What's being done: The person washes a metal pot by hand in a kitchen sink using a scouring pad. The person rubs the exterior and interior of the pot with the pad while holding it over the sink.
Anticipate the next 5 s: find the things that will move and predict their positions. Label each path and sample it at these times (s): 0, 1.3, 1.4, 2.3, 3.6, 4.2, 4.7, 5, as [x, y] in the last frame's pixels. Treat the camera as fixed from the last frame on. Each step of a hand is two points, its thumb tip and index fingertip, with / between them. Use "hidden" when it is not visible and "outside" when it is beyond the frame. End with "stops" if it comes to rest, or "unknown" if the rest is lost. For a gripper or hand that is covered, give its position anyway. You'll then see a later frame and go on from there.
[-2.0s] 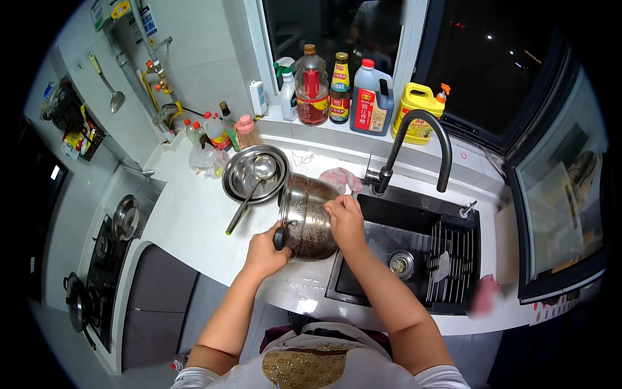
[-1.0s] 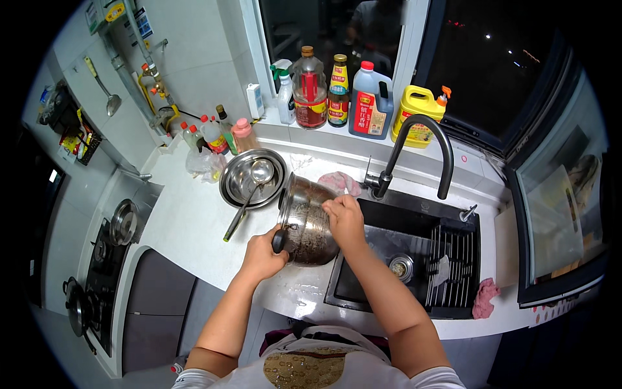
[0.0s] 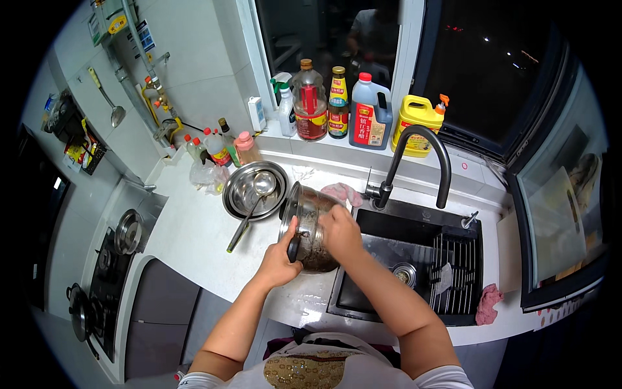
small steel wool scouring pad: hidden [323, 223] [323, 236] [319, 226] [319, 227] [320, 239] [324, 226] [325, 227]
left hand: [297, 265]/[295, 216] [296, 274]/[290, 226] stops
right hand: [325, 224]/[322, 221] [321, 239]/[311, 224] [321, 243]/[311, 229] [320, 242]/[308, 228] [316, 242]/[307, 228] [317, 250]/[308, 236] [320, 239]/[313, 226] [320, 244]/[312, 229]

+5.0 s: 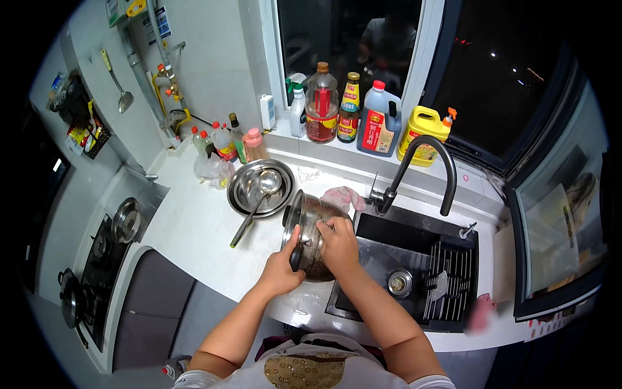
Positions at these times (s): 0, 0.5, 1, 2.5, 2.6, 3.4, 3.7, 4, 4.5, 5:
small steel wool scouring pad: [330, 228] hidden hidden [333, 226] [335, 228] [346, 232] [337, 229] [326, 226] [340, 231] [323, 245]
left hand: [300, 274]/[295, 226] [301, 273]/[296, 226] [296, 273]/[293, 226] [282, 277]/[286, 230] stops
right hand: [325, 244]/[318, 228] [333, 256]/[327, 241] [338, 248]/[328, 234] [338, 238]/[322, 229] [337, 238]/[321, 230] [347, 242]/[332, 234] [341, 239]/[324, 231] [334, 240]/[318, 233] [341, 240]/[326, 233] [327, 254]/[312, 246]

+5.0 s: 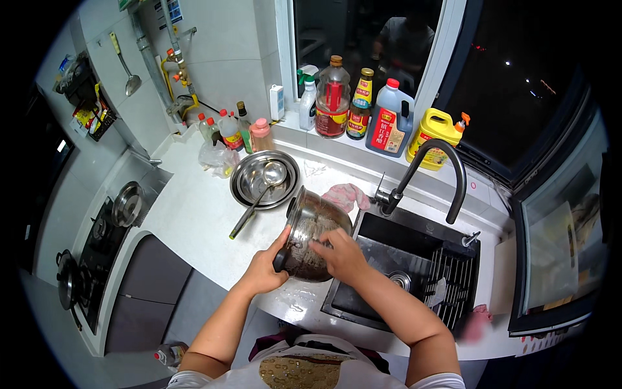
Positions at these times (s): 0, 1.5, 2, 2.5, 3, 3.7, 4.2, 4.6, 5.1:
small steel wool scouring pad: [326, 243] hidden hidden [322, 246] [334, 247] [351, 248] [350, 235] [348, 238] [343, 250]
left hand: [283, 273]/[288, 224] [281, 276]/[285, 227] [281, 277]/[282, 229] [282, 278]/[283, 229] [285, 277]/[287, 228] [293, 266]/[296, 216] stops
right hand: [329, 253]/[314, 244] [324, 242]/[313, 230] [321, 250]/[310, 240] [319, 254]/[308, 246] [324, 259]/[315, 249] [346, 254]/[338, 244] [347, 242]/[339, 230] [342, 244]/[336, 234] [340, 256]/[331, 245]

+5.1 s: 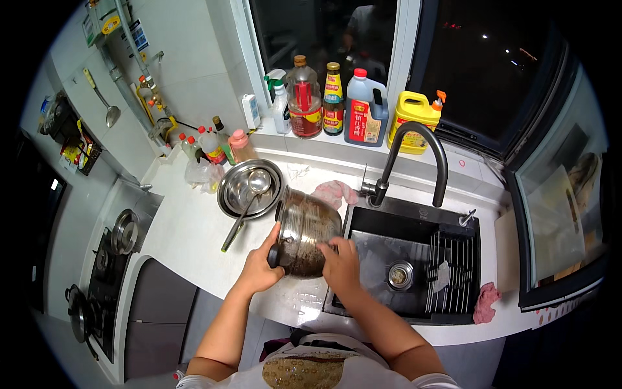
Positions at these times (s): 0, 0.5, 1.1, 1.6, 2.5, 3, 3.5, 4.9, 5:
steel pot with black handles: [306, 232] [310, 230] [309, 232] [310, 231] [317, 241] [317, 239] [319, 236] stops
small steel wool scouring pad: [332, 248] [337, 225] [330, 255] hidden hidden hidden hidden hidden hidden
left hand: [280, 271]/[278, 223] [285, 265]/[282, 218] [284, 266]/[280, 219] [286, 263]/[281, 216] [299, 263]/[296, 224] [304, 258]/[298, 220] [304, 251]/[300, 218] [308, 239]/[298, 212] [306, 238]/[297, 211]
right hand: [331, 255]/[319, 244] [333, 233]/[324, 219] [325, 260]/[315, 249] [334, 249]/[326, 234] [328, 218]/[328, 215] [331, 232]/[330, 229] [320, 242]/[322, 241] [318, 247]/[321, 238] [315, 263]/[315, 253]

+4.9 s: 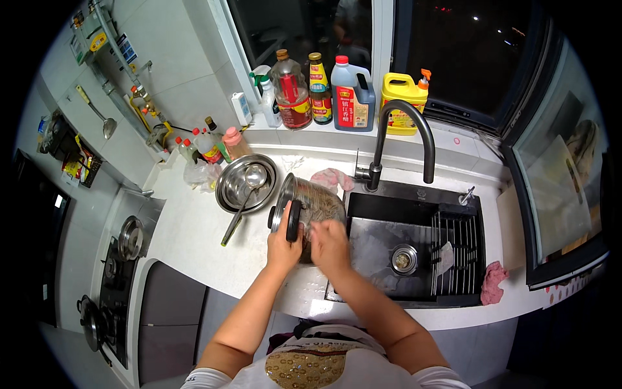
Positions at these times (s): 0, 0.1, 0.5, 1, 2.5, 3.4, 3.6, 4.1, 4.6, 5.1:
small steel wool scouring pad: hidden hidden hidden [322, 230] hidden hidden [320, 237] [327, 215] [323, 227] hidden
right hand: [312, 234]/[313, 224] [310, 249]/[308, 239] [310, 236]/[310, 231] [314, 224]/[317, 221] [308, 245]/[310, 242] [314, 221]/[314, 218] [311, 232]/[315, 231] [318, 212]/[322, 214] [314, 220]/[317, 223] [326, 231]/[326, 229]

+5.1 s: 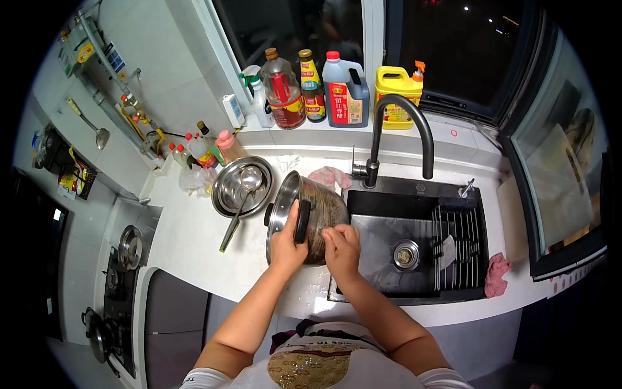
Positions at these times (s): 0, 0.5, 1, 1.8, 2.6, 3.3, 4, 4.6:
steel pot with black handles: [308, 219] [310, 234] [310, 232] [310, 233] [309, 231] [310, 232] [312, 231] [312, 226]
left hand: [304, 229]/[295, 200] [304, 235]/[294, 207] [305, 225]/[293, 197] [304, 228]/[293, 199] [305, 231]/[296, 199] [305, 225]/[294, 197] [302, 216]/[292, 191] [303, 207]/[293, 181]
right hand: [326, 233]/[326, 230] [334, 227]/[333, 225] [331, 221]/[332, 221] [333, 225]/[331, 226] [335, 227]/[334, 227] [333, 230]/[332, 228] [326, 257]/[324, 257] [322, 245]/[318, 245]

